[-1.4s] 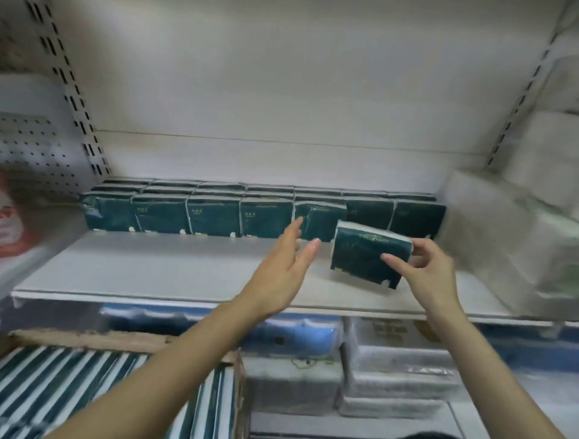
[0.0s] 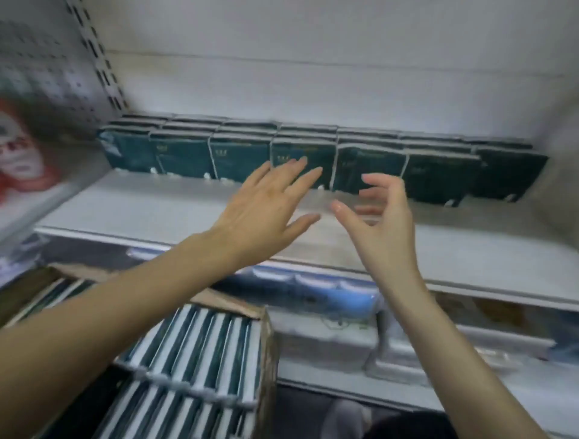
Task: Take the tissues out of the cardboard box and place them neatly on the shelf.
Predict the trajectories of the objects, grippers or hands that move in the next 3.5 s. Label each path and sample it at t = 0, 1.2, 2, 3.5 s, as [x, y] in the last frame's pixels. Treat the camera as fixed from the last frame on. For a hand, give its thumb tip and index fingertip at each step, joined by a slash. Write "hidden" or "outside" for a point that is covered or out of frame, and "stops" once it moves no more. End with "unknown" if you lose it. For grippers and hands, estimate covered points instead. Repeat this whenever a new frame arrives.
dark green tissue pack: hidden outside [177, 356] [293, 428]
left hand: [319, 212]/[315, 170] outside [116, 408]/[122, 361] [251, 256]/[263, 229]
right hand: [332, 198]/[363, 174] outside [224, 307]/[236, 319] [322, 212]/[306, 212]

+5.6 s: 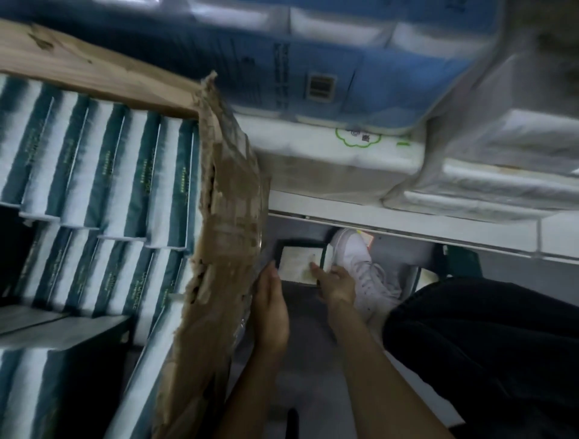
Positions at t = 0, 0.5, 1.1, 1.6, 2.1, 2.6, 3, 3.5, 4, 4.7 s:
dark green tissue pack: [303, 264] [333, 277] hidden hidden hidden hidden hidden hidden hidden hidden
left hand: [270, 269]/[270, 254] [296, 267]/[304, 255] [332, 262]/[391, 226] unknown
right hand: [309, 265]/[317, 273] [348, 272]/[378, 254] outside unknown

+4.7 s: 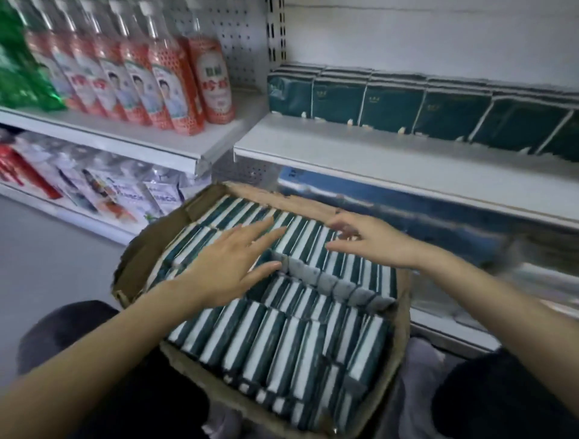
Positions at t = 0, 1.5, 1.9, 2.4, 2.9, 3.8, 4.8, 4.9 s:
dark green tissue pack: [309, 362] [301, 195] [272, 102] [278, 98] [282, 97] stops
left hand: [280, 261]/[283, 225] [249, 214]/[263, 195] [248, 105]/[250, 96] [265, 91]/[263, 92] [267, 87]/[262, 101] [263, 97]/[255, 99] [264, 326]/[258, 295] [266, 328]/[258, 310]
right hand: [321, 246]/[322, 226] [341, 183]/[351, 195] [293, 119]/[317, 93] [288, 119]/[309, 89] [296, 117]/[315, 103] [296, 110]/[316, 104] [276, 343]/[288, 322] [281, 340]/[294, 327]

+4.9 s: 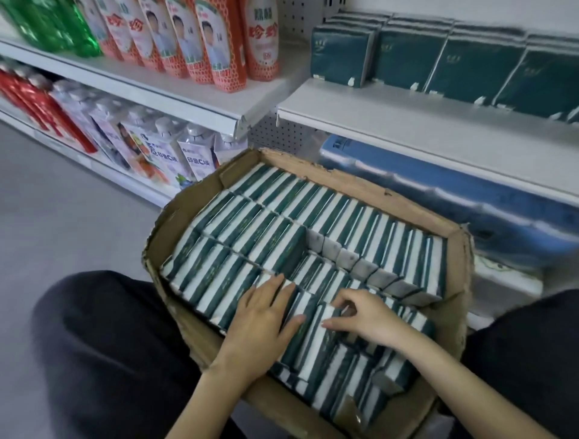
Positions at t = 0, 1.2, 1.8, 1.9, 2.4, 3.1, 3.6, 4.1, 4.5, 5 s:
dark green tissue pack: [318, 344] [420, 58] [404, 67] [405, 65] [401, 62] stops
left hand: [304, 311]/[292, 288] [374, 80]/[372, 58] [333, 41]/[305, 23] [318, 30]/[286, 23] [324, 36]/[314, 47] [327, 36]/[315, 48] [324, 105]/[311, 95] [276, 314]/[268, 294] [265, 322]/[261, 311] [265, 315]/[271, 297]
right hand: [316, 323]/[329, 311] [440, 73]/[463, 63] [404, 84]/[438, 64] [405, 83]/[440, 62] [408, 77]/[443, 61] [409, 75]/[440, 65] [410, 96]/[429, 91] [289, 303]/[300, 287] [300, 309]/[313, 301] [314, 303]/[327, 307]

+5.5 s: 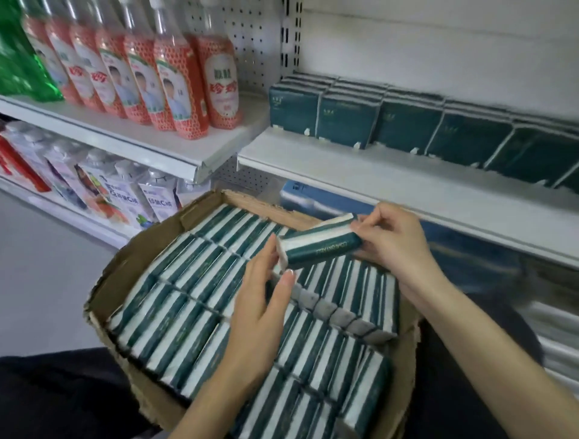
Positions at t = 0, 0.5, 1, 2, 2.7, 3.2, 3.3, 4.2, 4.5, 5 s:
dark green tissue pack: [319, 242] [397, 151] [402, 144] [406, 131] stops
dark green tissue pack: [240, 362] [240, 362] [240, 362] [240, 362] [240, 362] [235, 378] [237, 378] [301, 301] [370, 247] [485, 145]
left hand: [289, 273]/[279, 231] [374, 118]/[367, 114] [370, 128]/[377, 82] [378, 133]/[368, 78] [252, 342]/[240, 303] [207, 387]/[204, 370] [204, 383]/[204, 366] [245, 323]/[248, 302] [337, 271]/[326, 237] [448, 151]/[435, 140]
right hand: [350, 223]/[364, 232] [405, 154]/[433, 125] [411, 151]/[439, 133] [406, 140]/[444, 117] [270, 323]/[278, 298] [230, 358]/[243, 331] [236, 372]/[246, 335] [321, 303]/[329, 282] [392, 250]/[400, 232] [477, 161]/[514, 123]

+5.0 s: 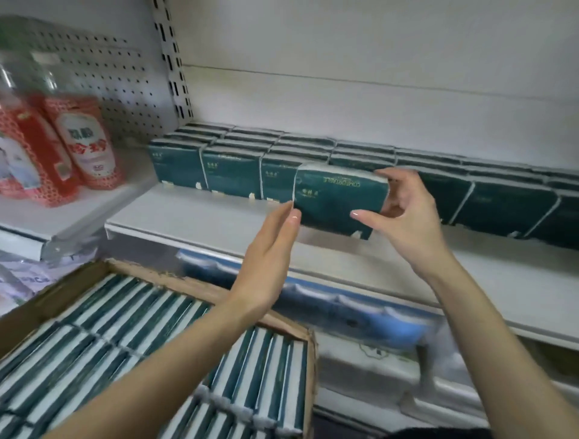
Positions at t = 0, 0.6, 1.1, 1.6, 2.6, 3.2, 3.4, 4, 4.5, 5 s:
dark green tissue pack: [339, 201] [354, 200] [355, 195] [356, 193] stops
dark green tissue pack: hidden hidden hidden hidden outside outside outside [140, 403] [387, 243] [441, 211]
left hand: [296, 212]/[299, 196] [322, 187]/[317, 139] [331, 188]/[314, 146] [314, 190]/[294, 141] outside outside outside outside/[110, 374] [337, 283]/[332, 231] [368, 197]/[370, 149]
right hand: [350, 213]/[376, 172] [367, 203]/[394, 180] [370, 200]/[403, 179] [373, 178]/[403, 159] outside outside outside [194, 364]/[198, 347] [409, 254]/[435, 222] [454, 219]/[482, 194]

